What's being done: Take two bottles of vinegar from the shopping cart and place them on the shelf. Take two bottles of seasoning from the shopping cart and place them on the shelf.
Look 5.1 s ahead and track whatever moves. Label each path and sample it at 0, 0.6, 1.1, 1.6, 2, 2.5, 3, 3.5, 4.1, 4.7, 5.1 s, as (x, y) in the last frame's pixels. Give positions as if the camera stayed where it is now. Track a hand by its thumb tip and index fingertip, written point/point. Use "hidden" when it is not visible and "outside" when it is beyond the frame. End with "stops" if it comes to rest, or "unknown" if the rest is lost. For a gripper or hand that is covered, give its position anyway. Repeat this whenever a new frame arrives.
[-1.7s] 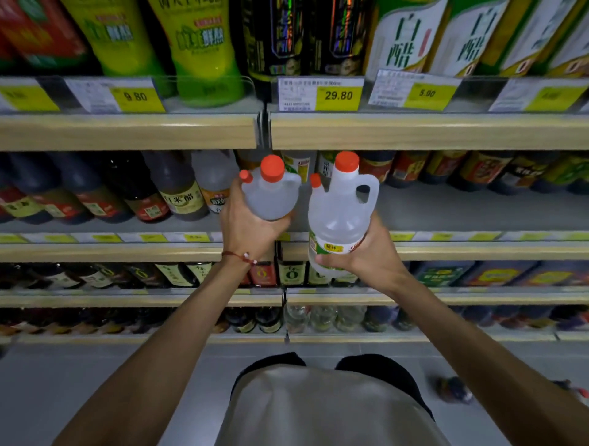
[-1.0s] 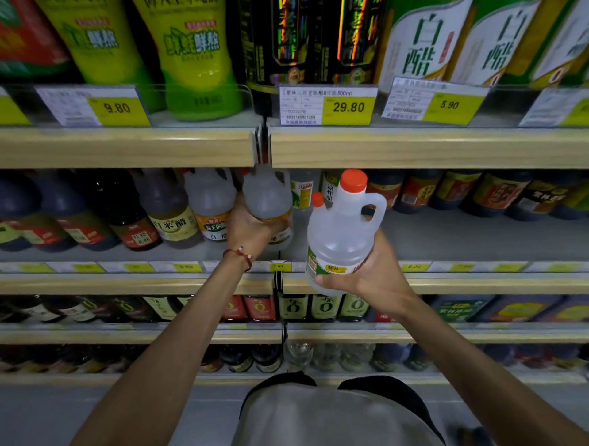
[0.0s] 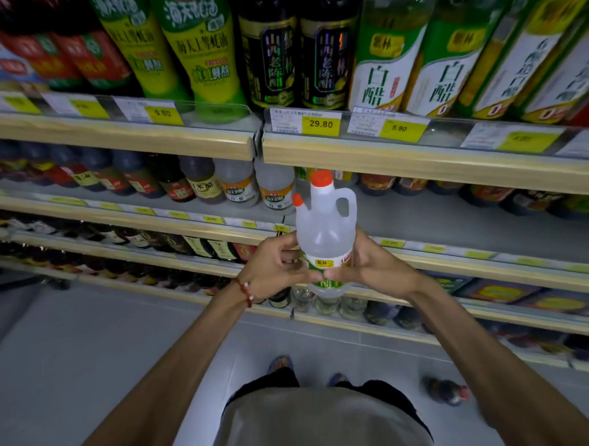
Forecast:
clear vinegar bottle with green label and red cap: (326, 237) (323, 209) (315, 189) (314, 190) (314, 190) (314, 190) (314, 190) (314, 190) (313, 187) stops
left hand: (319, 276)/(316, 241) (310, 212)/(306, 192) (310, 202)/(304, 185) (291, 209)/(287, 199) (275, 199)/(261, 180) (268, 195)/(259, 181) (264, 196)/(255, 180) (311, 210)/(297, 190) (307, 201)/(300, 190) (299, 206)/(293, 197) (291, 238)/(281, 220)
right hand: (323, 276)/(324, 218) (320, 227)/(331, 196) (316, 212)/(326, 187) (318, 216)/(324, 208) (276, 217)/(290, 182) (276, 207)/(292, 175) (276, 212)/(286, 182) (315, 214)/(334, 194) (312, 201)/(324, 187) (314, 211)/(322, 195) (310, 242)/(317, 229)

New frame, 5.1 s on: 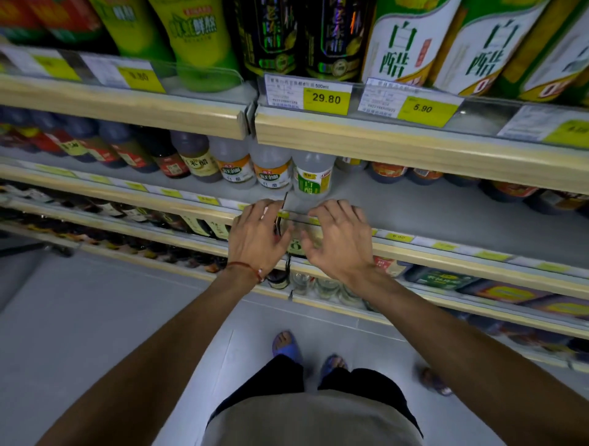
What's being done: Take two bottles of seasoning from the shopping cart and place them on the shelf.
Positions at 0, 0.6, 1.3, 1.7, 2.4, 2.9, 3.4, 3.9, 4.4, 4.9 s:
left hand: (288, 227)/(278, 206) (178, 297)/(156, 273) outside outside outside outside outside outside outside outside
right hand: (308, 232)/(316, 218) (198, 294)/(207, 260) outside outside outside outside outside outside outside outside

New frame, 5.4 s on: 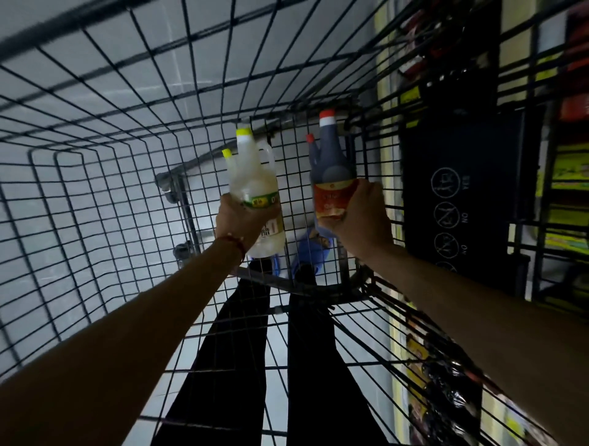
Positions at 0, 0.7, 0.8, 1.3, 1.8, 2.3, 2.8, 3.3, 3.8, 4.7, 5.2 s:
pale seasoning bottle with yellow cap: (255, 195) (253, 202) (249, 209) (251, 282) outside hidden hidden hidden outside outside outside
dark seasoning bottle with red-orange label: (333, 179) (320, 195) (323, 207) (348, 259) (406, 342) outside outside outside outside outside outside
left hand: (287, 208)/(253, 201) (282, 207)/(249, 203) (279, 217)/(248, 210) (299, 321)/(246, 265) outside outside unknown
right hand: (317, 221)/(357, 183) (301, 230)/(323, 204) (303, 245)/(326, 211) (318, 321)/(351, 275) outside/(433, 389) outside outside unknown

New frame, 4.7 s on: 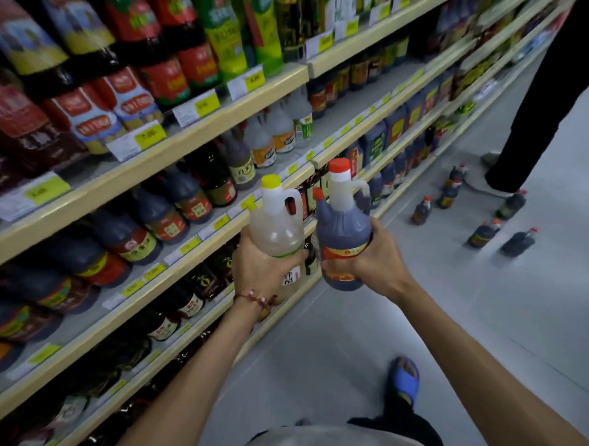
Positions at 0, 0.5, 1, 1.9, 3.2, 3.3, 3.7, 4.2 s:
pale seasoning bottle with yellow cap: (277, 234) (361, 160) (360, 116) (356, 94) (331, 102) stops
dark seasoning bottle with red-orange label: (343, 232) (420, 153) (401, 109) (378, 91) (378, 91) (380, 91) (381, 91) (364, 87)
left hand: (308, 249)/(268, 228) (387, 159)/(348, 159) (384, 117)/(348, 122) (367, 98)/(343, 86) (337, 124)/(326, 118) (354, 122)/(348, 112) (397, 106)/(380, 96) (372, 95)/(354, 83)
right hand: (328, 259)/(346, 220) (424, 169)/(418, 143) (400, 120)/(398, 104) (379, 107)/(379, 86) (382, 103)/(376, 86) (385, 102)/(378, 86) (395, 96)/(379, 86) (372, 95)/(366, 81)

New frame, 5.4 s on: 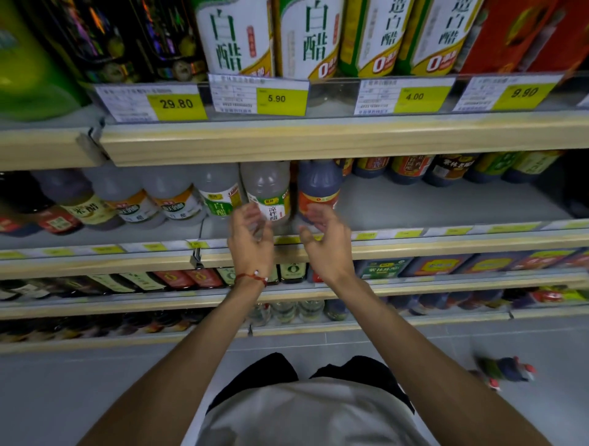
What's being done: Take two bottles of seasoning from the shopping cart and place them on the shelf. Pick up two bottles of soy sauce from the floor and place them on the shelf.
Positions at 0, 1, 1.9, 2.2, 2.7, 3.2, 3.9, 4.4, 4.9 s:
dark seasoning bottle with red-orange label: (319, 189) (319, 189) (317, 189) (311, 186) (309, 185) stops
left hand: (267, 221)/(255, 206) (256, 207)/(249, 198) (310, 210)/(296, 195) (303, 204)/(293, 194) (304, 207)/(295, 195) (312, 224)/(297, 208) (311, 331)/(308, 287) outside outside
right hand: (302, 226)/(307, 208) (271, 209)/(279, 182) (318, 211)/(333, 193) (309, 204)/(324, 188) (309, 202)/(321, 186) (345, 236)/(349, 223) (346, 339)/(377, 325) outside outside

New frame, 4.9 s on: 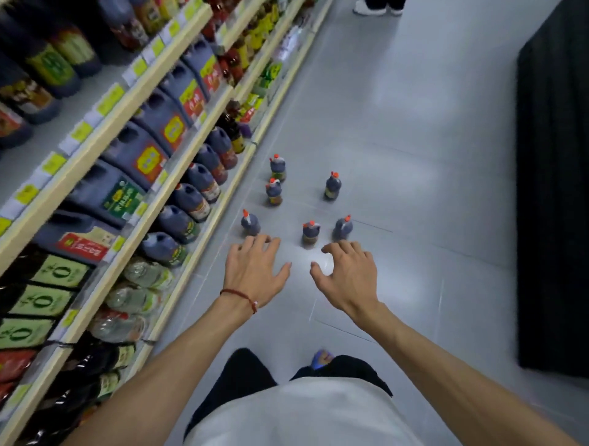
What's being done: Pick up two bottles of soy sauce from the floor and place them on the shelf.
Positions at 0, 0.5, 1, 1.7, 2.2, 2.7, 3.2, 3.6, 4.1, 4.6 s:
dark soy sauce bottle with yellow label: (310, 234) (310, 234) (310, 234) (310, 234) (310, 234) (309, 232) (298, 238) (276, 238) (267, 230) (266, 231)
left hand: (288, 264)/(274, 244) (295, 222)/(288, 206) (258, 197)/(255, 188) (264, 242)/(262, 232) (282, 251)/(280, 241) (287, 246)/(286, 235) (281, 248)/(279, 236) (258, 242)/(253, 238) (258, 233)/(248, 216) (260, 235)/(251, 219)
right hand: (315, 263)/(325, 255) (328, 226)/(339, 224) (279, 211)/(289, 215) (281, 246)/(286, 246) (301, 254)/(310, 249) (304, 238)/(319, 229) (291, 242)/(305, 233) (270, 241)/(284, 234) (264, 236)/(277, 228) (263, 237)/(276, 228)

